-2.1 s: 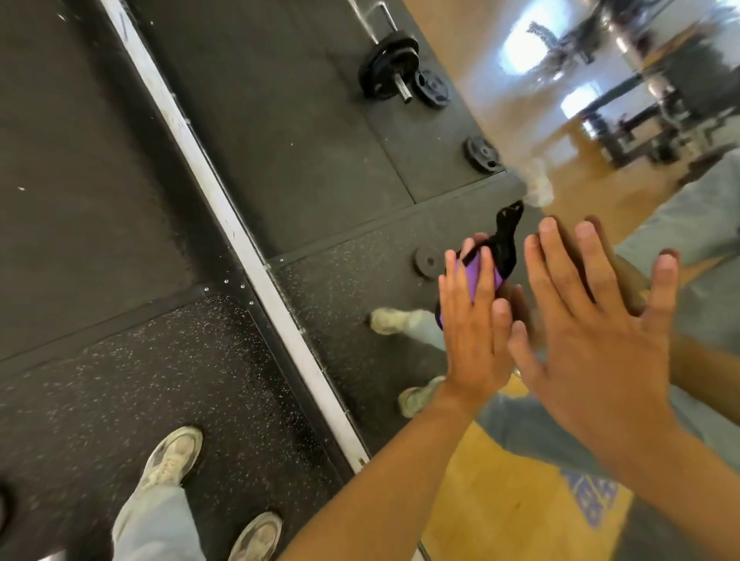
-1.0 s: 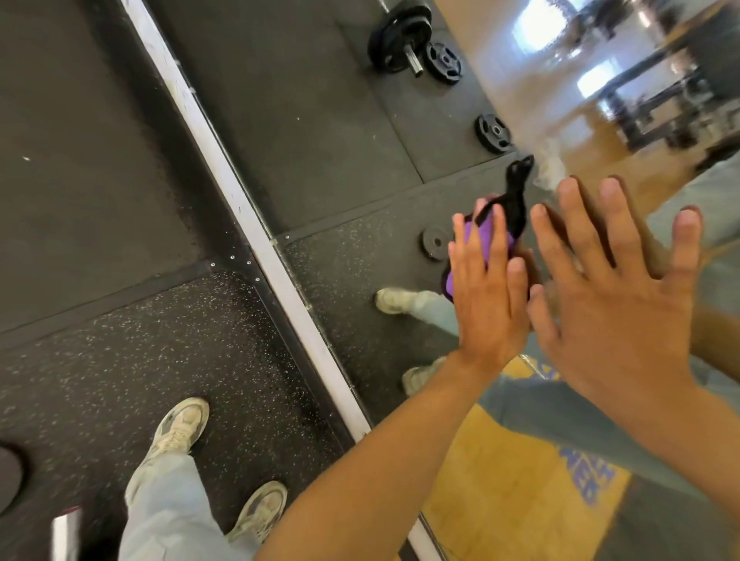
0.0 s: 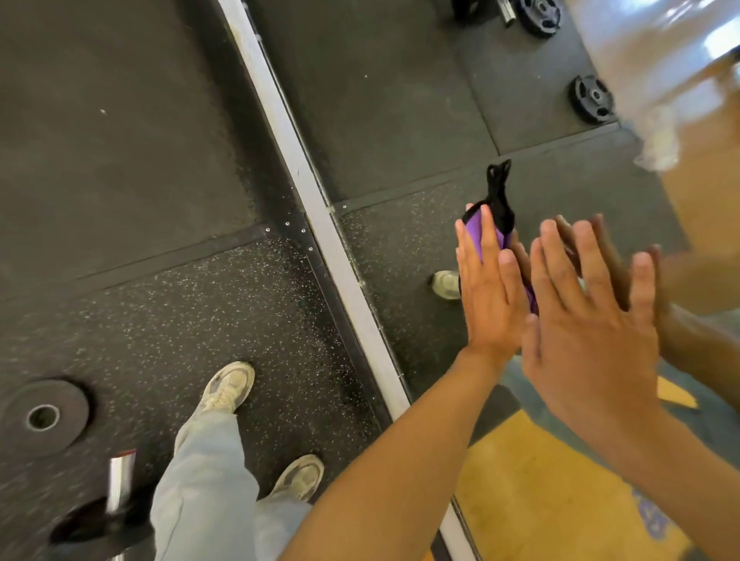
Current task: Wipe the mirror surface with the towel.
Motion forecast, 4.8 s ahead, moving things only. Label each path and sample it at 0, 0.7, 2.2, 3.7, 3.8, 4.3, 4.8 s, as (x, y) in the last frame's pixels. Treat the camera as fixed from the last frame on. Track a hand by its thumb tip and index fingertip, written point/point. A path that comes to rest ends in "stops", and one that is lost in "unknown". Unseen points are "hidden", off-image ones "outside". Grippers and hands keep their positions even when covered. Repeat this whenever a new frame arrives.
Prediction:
purple and black cleaning towel: (491, 243) (376, 290) hidden hidden hidden hidden hidden
left hand: (501, 247)/(477, 206) (380, 288)/(370, 276) unknown
right hand: (537, 303)/(540, 220) (429, 320)/(440, 269) unknown

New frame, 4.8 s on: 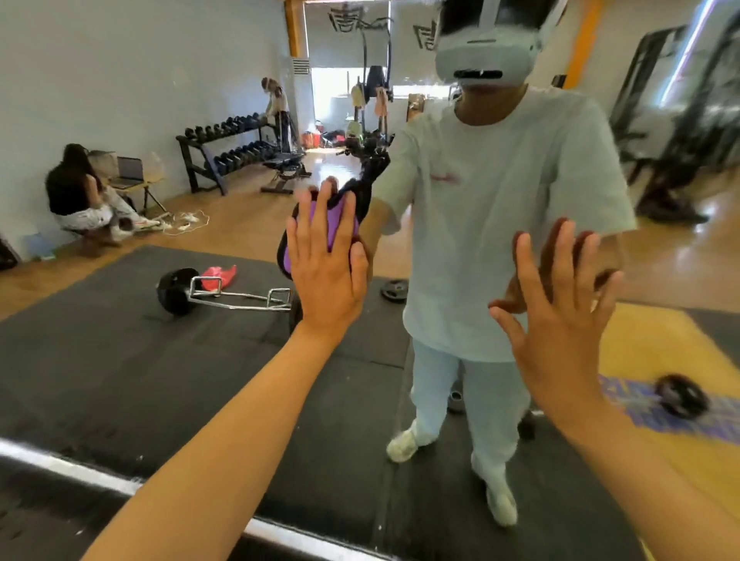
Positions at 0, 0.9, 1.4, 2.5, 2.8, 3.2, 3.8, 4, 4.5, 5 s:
purple and black cleaning towel: (324, 231) (437, 309) (365, 352) (344, 437) (340, 453) (349, 486) (373, 540) (378, 549) (359, 507) (314, 435)
left hand: (349, 232)/(336, 189) (459, 310)/(432, 279) (370, 348)/(341, 330) unknown
right hand: (494, 304)/(535, 237) (507, 327)/(502, 272) (486, 373)/(473, 310) (409, 456)/(382, 412) (386, 461)/(362, 425) (388, 482)/(360, 451) (399, 522)/(369, 508) (388, 529)/(365, 512) (373, 510)/(352, 487) (363, 434)/(320, 421)

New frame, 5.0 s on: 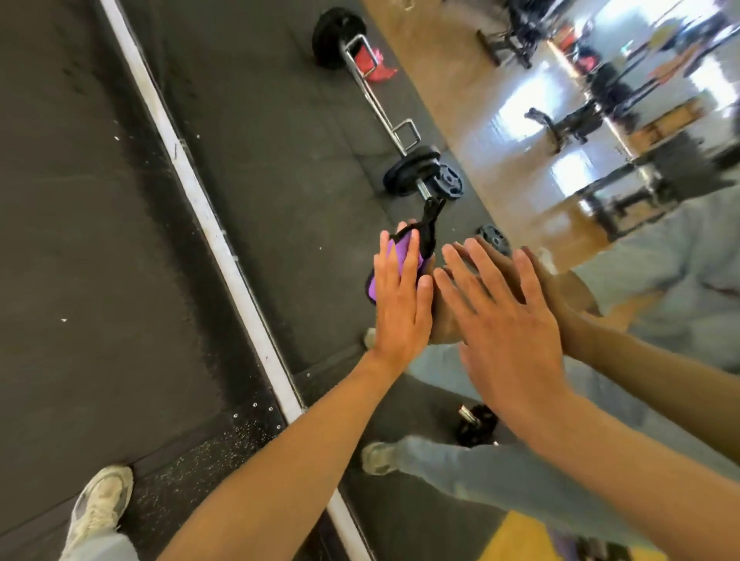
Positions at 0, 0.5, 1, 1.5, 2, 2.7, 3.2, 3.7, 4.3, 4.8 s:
purple and black cleaning towel: (399, 264) (585, 116) (534, 86) outside outside outside (328, 97) (282, 236) (310, 193) (320, 233)
left hand: (427, 268)/(408, 226) (628, 136)/(631, 63) (580, 79)/(545, 25) outside outside outside (339, 107)/(326, 64) (290, 230)/(276, 222) (318, 197)/(306, 165) (328, 234)/(317, 211)
right hand: (452, 323)/(439, 257) (655, 268)/(733, 114) outside outside (727, 155)/outside (520, 161)/outside (391, 190)/(388, 93) (344, 217)/(335, 146) (349, 201)/(362, 146) (355, 244)/(351, 184)

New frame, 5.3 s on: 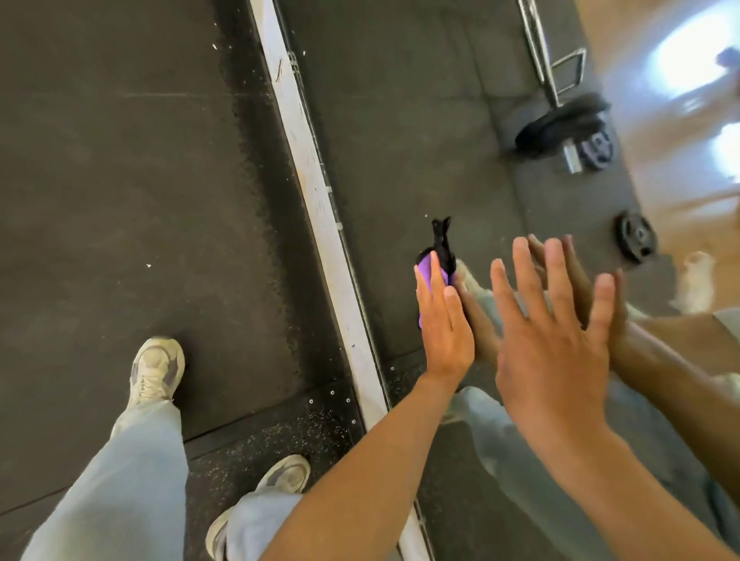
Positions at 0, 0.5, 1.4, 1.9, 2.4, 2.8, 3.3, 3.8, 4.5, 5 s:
purple and black cleaning towel: (436, 280) (366, 310) (739, 79) hidden hidden hidden hidden hidden outside (385, 51)
left hand: (444, 279)/(436, 246) (373, 310)/(362, 297) outside unknown
right hand: (532, 339)/(519, 255) (426, 318)/(434, 268) outside unknown

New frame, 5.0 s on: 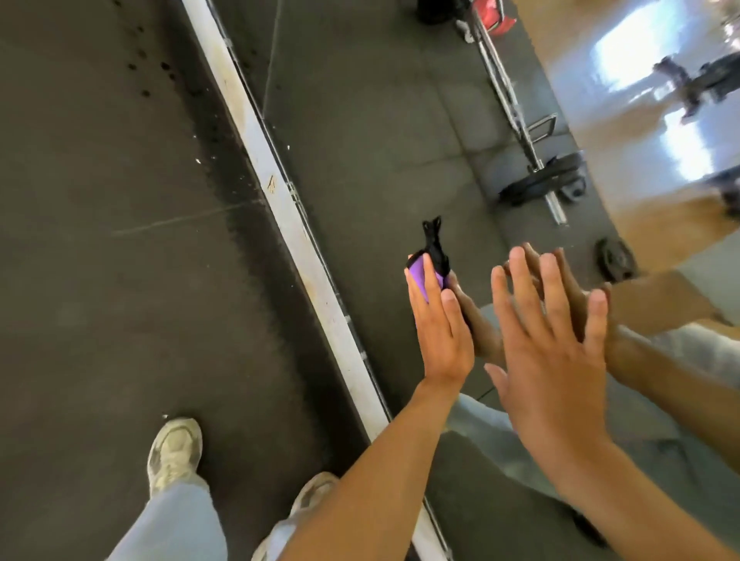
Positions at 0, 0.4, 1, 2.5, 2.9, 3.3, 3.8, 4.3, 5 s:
purple and black cleaning towel: (428, 280) (364, 332) (453, 193) (347, 250) (340, 271) (465, 131) hidden hidden hidden
left hand: (439, 286)/(421, 253) (374, 330)/(361, 317) (480, 198)/(458, 156) (354, 249)/(343, 237) (345, 266)/(338, 260) (526, 71)/(474, 119) unknown
right hand: (500, 352)/(514, 261) (414, 352)/(420, 300) (521, 314)/(566, 214) (387, 265)/(391, 226) (371, 289)/(374, 246) (526, 195)/(566, 104) unknown

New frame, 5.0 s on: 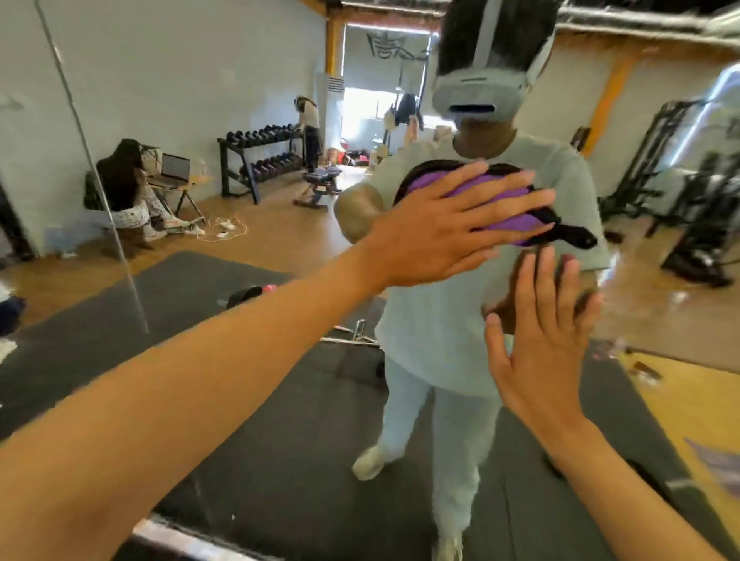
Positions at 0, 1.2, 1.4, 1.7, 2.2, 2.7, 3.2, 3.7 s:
purple and black cleaning towel: (474, 206) (634, 11) (594, 153) outside (716, 122) outside outside outside
left hand: (498, 239)/(538, 208) (689, 55)/outside (623, 206)/(676, 164) outside (737, 182)/outside outside outside outside
right hand: (499, 310)/(541, 256) (710, 165)/outside outside outside outside outside outside outside

